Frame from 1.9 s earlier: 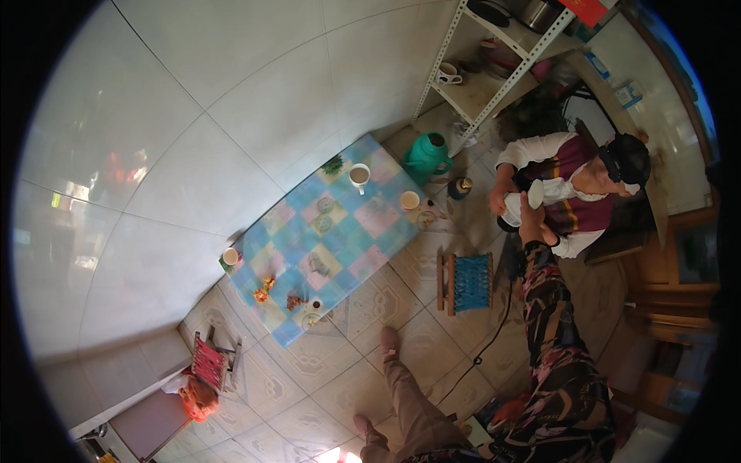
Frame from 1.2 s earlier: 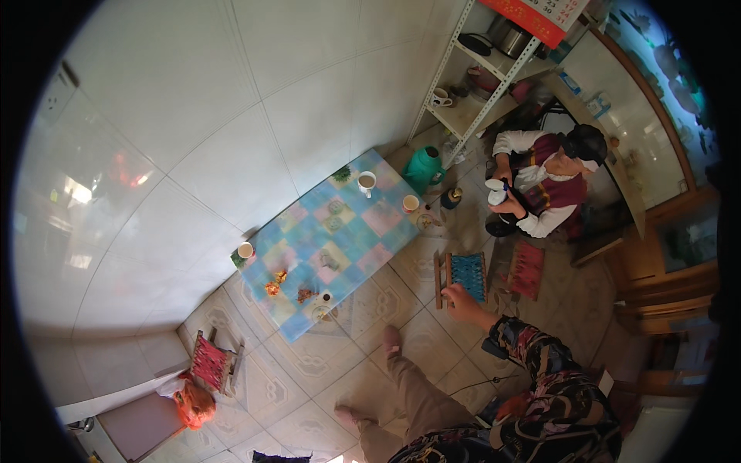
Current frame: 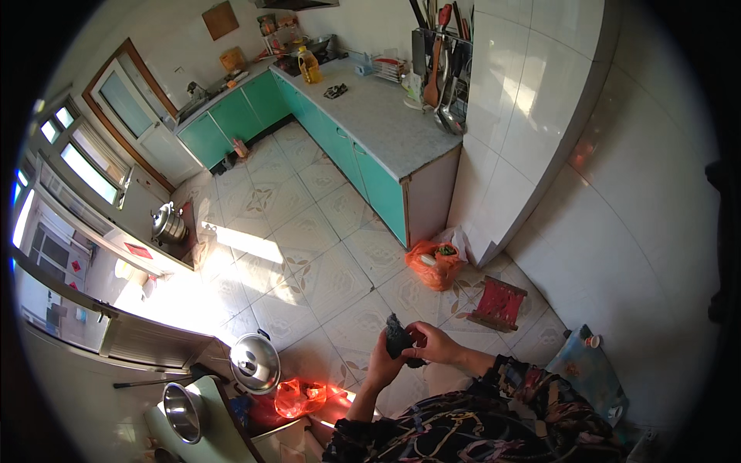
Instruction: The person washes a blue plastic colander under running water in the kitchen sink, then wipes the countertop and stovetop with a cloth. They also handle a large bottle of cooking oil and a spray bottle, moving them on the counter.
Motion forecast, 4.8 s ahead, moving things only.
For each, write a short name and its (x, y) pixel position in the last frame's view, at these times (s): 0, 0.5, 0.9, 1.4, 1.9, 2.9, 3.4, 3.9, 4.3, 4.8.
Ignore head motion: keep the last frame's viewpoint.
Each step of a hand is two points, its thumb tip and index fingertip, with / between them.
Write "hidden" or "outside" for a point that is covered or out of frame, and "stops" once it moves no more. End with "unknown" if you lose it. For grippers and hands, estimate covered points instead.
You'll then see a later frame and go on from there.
dark gray scouring cloth: (401, 340) (322, 243) (362, 133) (348, 121) (354, 116) (375, 94) (339, 108) (320, 110) (329, 109) (291, 100)
black and white checkered cloth: (336, 91) (336, 91) (336, 91) (336, 91) (336, 91) (332, 93) (313, 89) (337, 87) stops
left hand: (411, 351)/(392, 327) (313, 285)/(298, 265) (241, 252)/(238, 247) (240, 200)/(239, 200) (269, 141)/(272, 138) (326, 98)/(331, 93) (309, 90)/(313, 85) (313, 92)/(320, 86) (288, 102)/(293, 98) (278, 104)/(282, 102)
right hand: (403, 353)/(405, 333) (330, 232)/(329, 231) (362, 122)/(368, 121) (343, 124)/(347, 123) (348, 121)/(351, 117) (370, 98)/(374, 93) (334, 114)/(338, 107) (312, 115)/(317, 108) (322, 113)/(327, 108) (293, 101)/(296, 101)

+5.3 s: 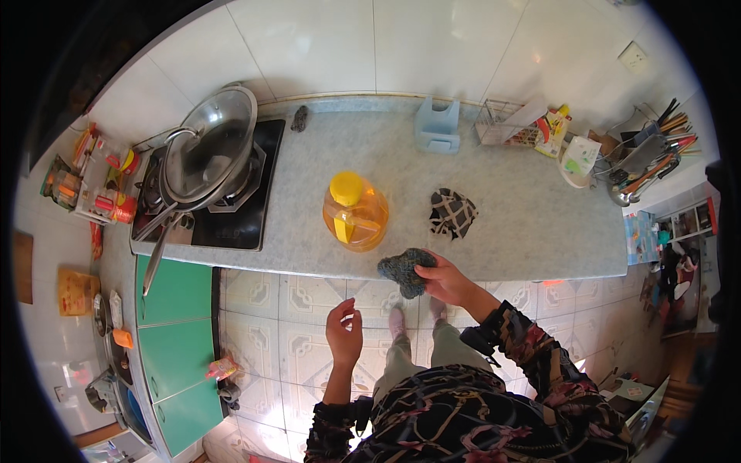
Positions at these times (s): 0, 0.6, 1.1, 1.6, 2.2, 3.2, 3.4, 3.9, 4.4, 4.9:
dark gray scouring cloth: (406, 270) (409, 299) (386, 313) (289, 245) (364, 181) (355, 199) (355, 200) (344, 215) (320, 266) (414, 270)
large cooking oil bottle with yellow cap: (354, 213) (354, 213) (354, 213) (358, 210) (369, 218) (373, 230) (372, 231) (375, 227) (366, 222) (366, 222)
left hand: (357, 313)/(352, 301) (383, 297)/(407, 287) (381, 316)/(384, 295) (289, 248)/(291, 237) (357, 196)/(361, 185) (345, 218)/(350, 210) (346, 219)/(355, 204) (337, 238)/(345, 222) (310, 258)/(322, 247) (354, 270)/(350, 240)
right hand: (415, 268)/(405, 255) (422, 293)/(417, 275) (416, 293)/(414, 277) (335, 236)/(344, 228) (362, 243)/(361, 242) (391, 229)/(391, 225) (389, 222)/(388, 218) (389, 215)/(388, 215) (405, 246)/(419, 220) (409, 281)/(423, 272)

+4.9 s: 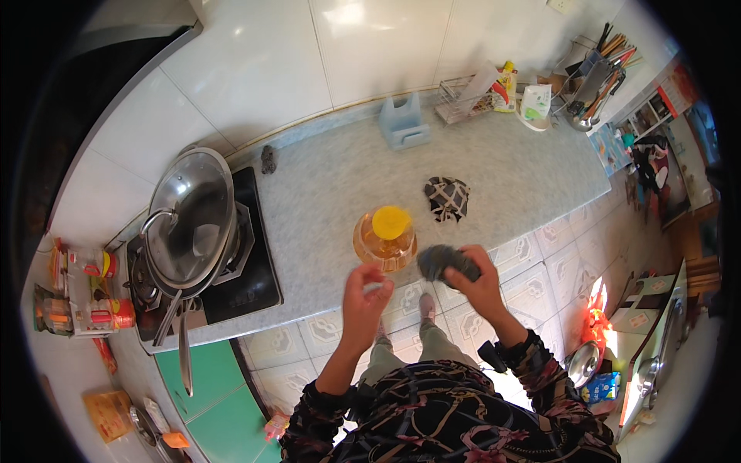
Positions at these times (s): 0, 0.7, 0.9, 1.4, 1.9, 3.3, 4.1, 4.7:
dark gray scouring cloth: (446, 264) (398, 200) (428, 211) (379, 199) (382, 205) (381, 213) (393, 243) (397, 306)
large cooking oil bottle with yellow cap: (386, 237) (387, 240) (387, 238) (389, 241) (388, 241) (370, 247) stops
left hand: (395, 286)/(376, 260) (394, 259)/(375, 219) (395, 260)/(375, 220) (395, 259)/(374, 219) (397, 257)/(373, 216) (360, 261)/(346, 244) (358, 257)/(346, 240) (361, 310)/(356, 295)
right hand: (446, 275)/(454, 262) (396, 201)/(400, 194) (421, 207)/(422, 202) (373, 198)/(384, 187) (376, 211)/(385, 193) (375, 215)/(381, 210) (412, 260)/(408, 247) (407, 321)/(397, 303)

